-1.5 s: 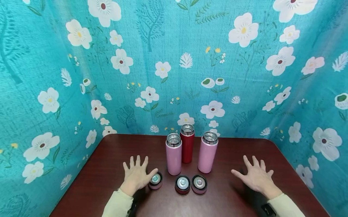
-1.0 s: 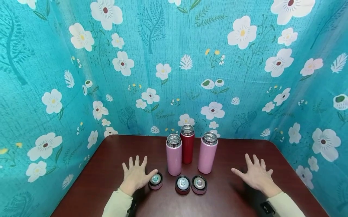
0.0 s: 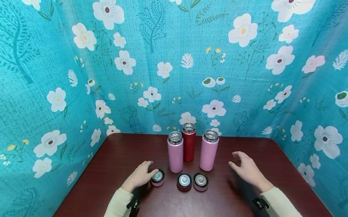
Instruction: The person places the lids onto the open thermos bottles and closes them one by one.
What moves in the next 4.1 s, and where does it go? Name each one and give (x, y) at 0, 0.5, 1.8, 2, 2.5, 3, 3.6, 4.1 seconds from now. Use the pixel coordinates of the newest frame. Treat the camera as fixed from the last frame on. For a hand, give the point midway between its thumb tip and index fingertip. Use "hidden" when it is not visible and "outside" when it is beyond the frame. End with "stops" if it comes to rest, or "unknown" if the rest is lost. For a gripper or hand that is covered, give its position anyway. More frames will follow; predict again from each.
pink thermos bottle: (208, 151) (208, 151) (208, 151) (208, 151) (209, 150) (212, 153) (220, 160) (223, 169)
pink thermos lid: (157, 177) (157, 177) (158, 177) (158, 177) (158, 177) (158, 176) (161, 174) (162, 171)
left hand: (158, 166) (160, 171) (161, 180) (161, 180) (161, 180) (161, 179) (165, 175) (167, 171)
right hand: (234, 159) (225, 153) (213, 143) (212, 143) (212, 143) (215, 145) (223, 152) (225, 159)

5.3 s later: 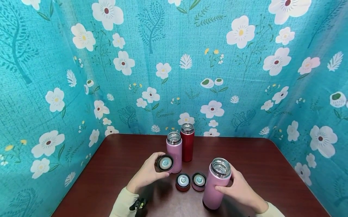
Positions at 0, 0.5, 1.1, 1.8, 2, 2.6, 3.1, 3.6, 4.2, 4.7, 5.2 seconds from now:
pink thermos bottle: (216, 184) (208, 187) (203, 187) stops
pink thermos lid: (165, 164) (170, 161) (175, 160) (177, 160) (177, 159) (179, 157) (180, 160) (181, 161) (183, 159) (185, 157) (189, 159)
left hand: (170, 164) (175, 162) (179, 159) (181, 158) (181, 157) (182, 157) (184, 159) (185, 159) (186, 158) (188, 156) (192, 158)
right hand: (219, 173) (211, 178) (204, 178) (203, 179) (203, 179) (204, 179) (203, 178) (203, 179) (203, 178) (204, 178) (207, 178)

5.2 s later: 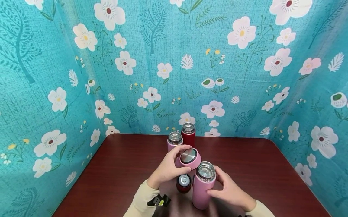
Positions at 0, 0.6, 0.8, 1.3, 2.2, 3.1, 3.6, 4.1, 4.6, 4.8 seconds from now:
pink thermos lid: (190, 159) (195, 162) (198, 162) (202, 165) (206, 166) (206, 169) stops
left hand: (194, 157) (200, 161) (203, 162) (207, 163) (211, 165) (211, 168) (210, 168) stops

